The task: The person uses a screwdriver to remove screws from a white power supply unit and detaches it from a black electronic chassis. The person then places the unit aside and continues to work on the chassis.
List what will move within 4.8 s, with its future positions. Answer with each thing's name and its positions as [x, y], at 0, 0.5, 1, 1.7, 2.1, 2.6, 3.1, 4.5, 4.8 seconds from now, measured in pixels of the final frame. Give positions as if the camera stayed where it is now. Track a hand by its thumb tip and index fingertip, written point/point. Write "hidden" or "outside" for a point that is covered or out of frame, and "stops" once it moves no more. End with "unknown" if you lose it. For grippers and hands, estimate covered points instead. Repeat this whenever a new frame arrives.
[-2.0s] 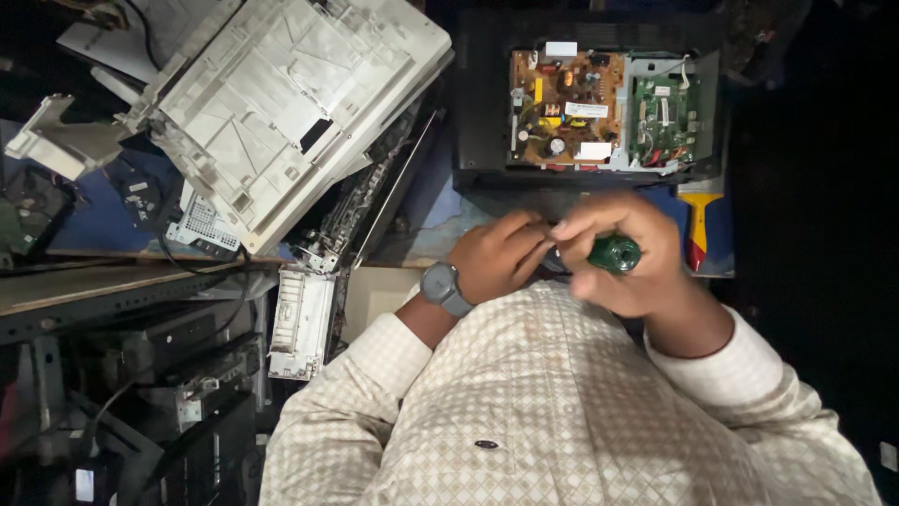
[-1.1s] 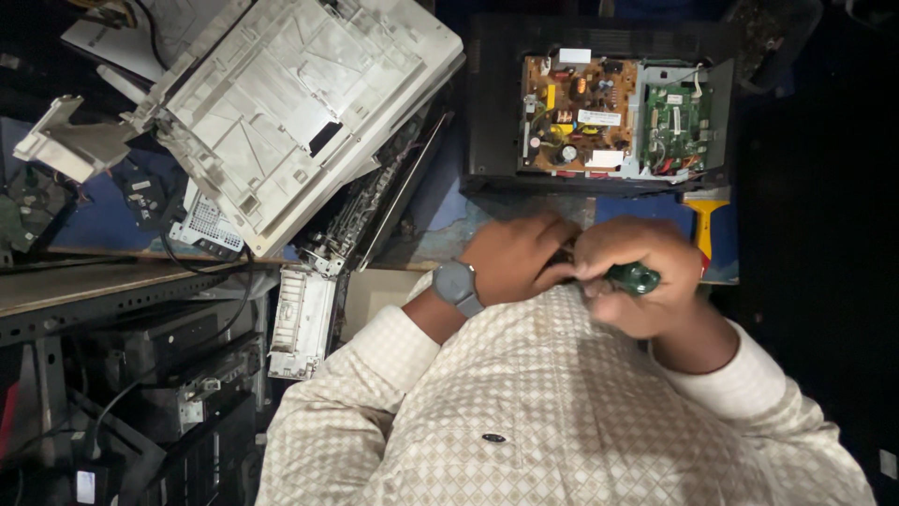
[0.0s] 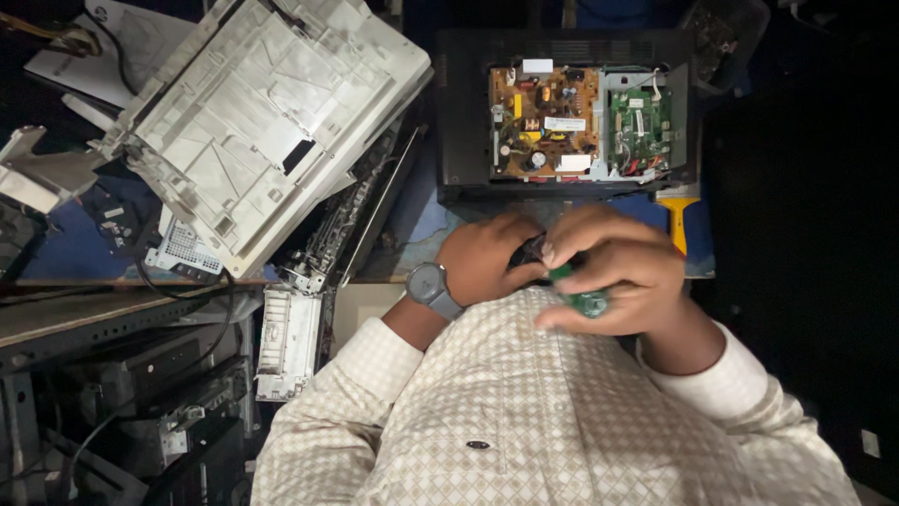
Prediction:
green-handled screwdriver: [580, 295] [566, 273] [593, 256] [591, 278] [584, 256] [599, 310] [607, 307] [562, 304] [437, 229]
black plastic toner cartridge: [528, 253] [520, 248] [516, 251] [518, 252] [519, 253] [523, 253] [527, 253] hidden [556, 269]
left hand: [545, 274]/[537, 238] [538, 261]/[528, 231] [536, 267]/[526, 234] [535, 278]/[536, 235] [533, 269]/[527, 233] [526, 275]/[535, 250] [532, 273]/[538, 235] [530, 286]/[527, 283] [455, 249]/[461, 248]
right hand: [545, 324]/[567, 287] [561, 293]/[533, 269] [534, 268]/[566, 254] [524, 284]/[573, 281] [570, 268]/[557, 230] [557, 345]/[606, 316] [552, 297]/[604, 311] [693, 334]/[603, 279] [533, 317]/[545, 225]

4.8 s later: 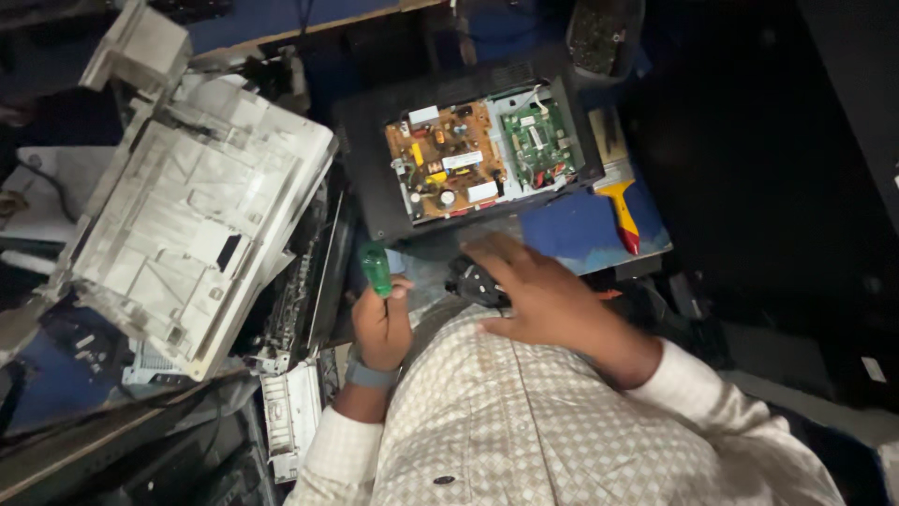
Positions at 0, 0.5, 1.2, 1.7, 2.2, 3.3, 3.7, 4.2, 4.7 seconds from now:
green-handled screwdriver: [377, 273] [419, 273] [471, 264] [459, 250] [452, 257] [458, 261] [472, 267] [468, 274] [474, 269]
black plastic toner cartridge: [480, 282] [502, 281] [645, 223] [627, 119] [606, 70] [589, 75] stops
left hand: [398, 286]/[406, 282] [422, 295]/[427, 297] [463, 287]/[458, 285] [456, 281]/[453, 287] [453, 284]/[447, 299] [451, 284]/[442, 295] [465, 289]/[453, 303] [463, 296]/[448, 308] [455, 284]/[458, 289]
right hand: [481, 330]/[463, 244] [529, 293]/[537, 237] [686, 234]/[707, 229] [661, 132]/[664, 136] [637, 95]/[631, 107] [827, 85]/[843, 27] unknown

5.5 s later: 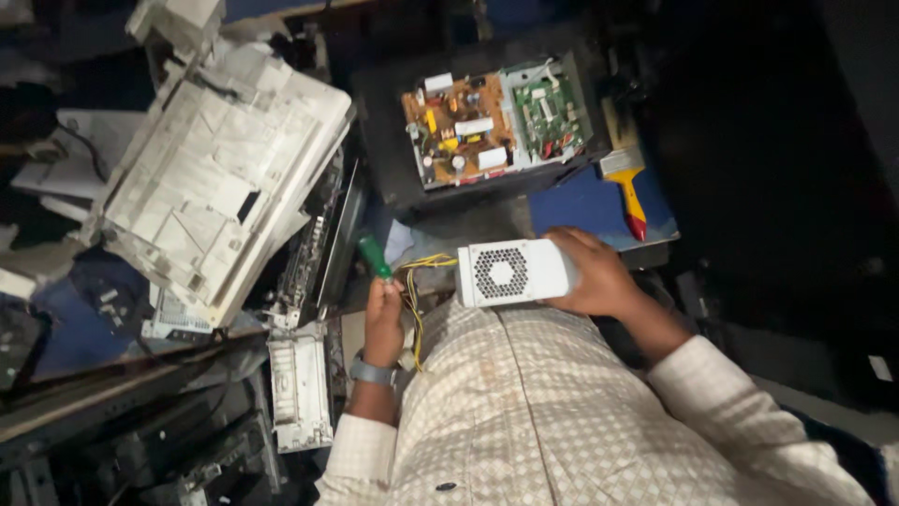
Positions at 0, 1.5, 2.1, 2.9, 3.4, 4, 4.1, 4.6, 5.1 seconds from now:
green-handled screwdriver: [375, 260] [510, 235] [524, 242] [519, 259] [530, 259] [526, 257] [528, 254] hidden hidden
white power supply unit with wires: [514, 273] [502, 240] [502, 240] [510, 235] [496, 241] [497, 244] [500, 242] [497, 234] [497, 234]
left hand: [388, 283]/[401, 278] [506, 257]/[506, 251] [520, 259]/[521, 256] [498, 271]/[495, 242] [487, 269]/[489, 232] [484, 273]/[488, 231] [483, 272]/[489, 229] [518, 266]/[531, 244] [527, 263]/[525, 244]
right hand: [542, 294]/[546, 232] [508, 254]/[503, 215] [522, 256]/[522, 232] [527, 240]/[522, 256] [510, 254]/[526, 268] [539, 273]/[552, 258] [554, 283]/[544, 254] [546, 283]/[512, 273] [538, 269]/[522, 247]

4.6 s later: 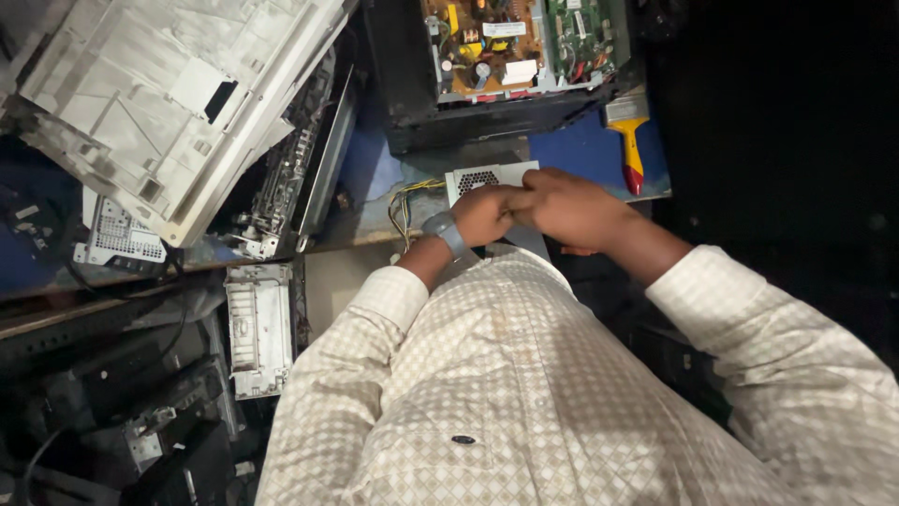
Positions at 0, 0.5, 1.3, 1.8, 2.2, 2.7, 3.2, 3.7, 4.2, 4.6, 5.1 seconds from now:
left hand: [515, 218]/[531, 195] [526, 214]/[525, 194] [525, 219]/[527, 201] [516, 213]/[528, 198] [521, 211]/[516, 194] [522, 218]/[526, 201] [519, 215]/[524, 201] [522, 214]/[525, 200] [517, 215]/[511, 201] [522, 215]/[524, 201] [515, 216]/[517, 203]
right hand: [552, 235]/[518, 222] [543, 220]/[528, 195] [536, 220]/[521, 199] [539, 213]/[528, 205] [527, 212]/[544, 195] [522, 224]/[526, 199] [544, 220]/[519, 210] [534, 211]/[530, 194] [519, 216]/[535, 201] [550, 218]/[534, 208] [529, 212]/[527, 199]

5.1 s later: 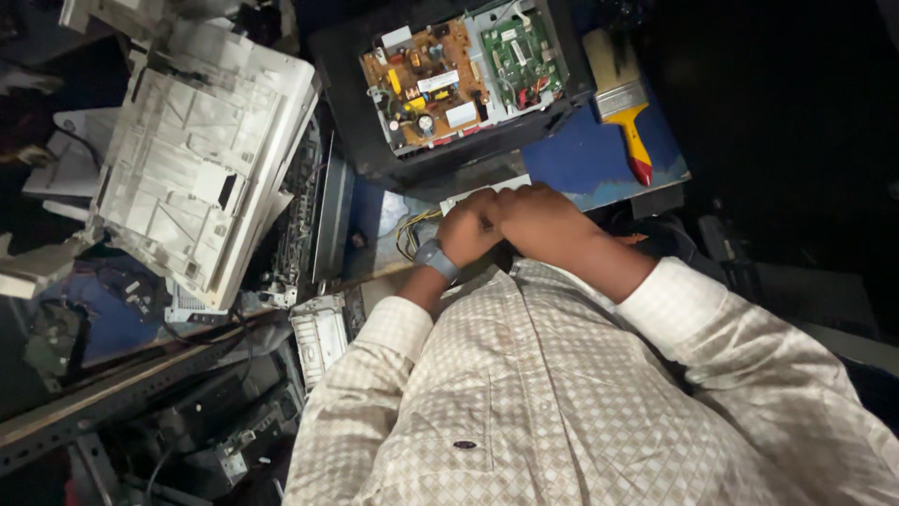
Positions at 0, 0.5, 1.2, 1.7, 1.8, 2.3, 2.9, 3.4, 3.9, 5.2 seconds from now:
left hand: [504, 230]/[503, 217] [504, 229]/[503, 219] [503, 221]/[499, 206] [504, 229]/[505, 216] [505, 225]/[503, 212] [501, 231]/[496, 205] [510, 231]/[508, 209] [509, 219]/[510, 204] [504, 219]/[504, 208] [503, 212]/[499, 189]
right hand: [504, 228]/[502, 215] [494, 229]/[508, 215] [503, 227]/[508, 215] [505, 232]/[507, 218] [512, 227]/[513, 215] [500, 238]/[488, 212] [499, 238]/[489, 207] [509, 243]/[482, 224] [516, 195]/[493, 173] [491, 212]/[499, 191]

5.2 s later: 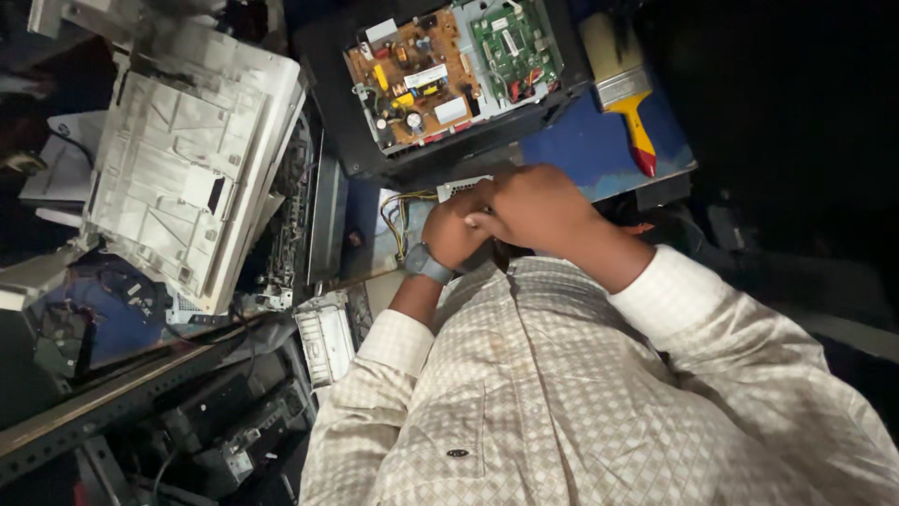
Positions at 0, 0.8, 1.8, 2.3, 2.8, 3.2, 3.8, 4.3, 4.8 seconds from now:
green-handled screwdriver: hidden [457, 230] [423, 246] [422, 240] [484, 189] [491, 170] [489, 171] [485, 174] hidden
left hand: [494, 220]/[490, 197] [490, 226]/[475, 219] [458, 237]/[447, 234] [456, 231]/[447, 229] [494, 201]/[486, 184] [492, 182]/[484, 166] [492, 184]/[482, 169] [494, 187]/[486, 172] [494, 194]/[486, 170]
right hand: [478, 226]/[486, 204] [494, 230]/[494, 221] [779, 74]/[770, 65] outside [518, 203]/[503, 155] [492, 190]/[472, 154] [490, 190]/[472, 156] [492, 191]/[472, 158] [474, 171]/[479, 187]

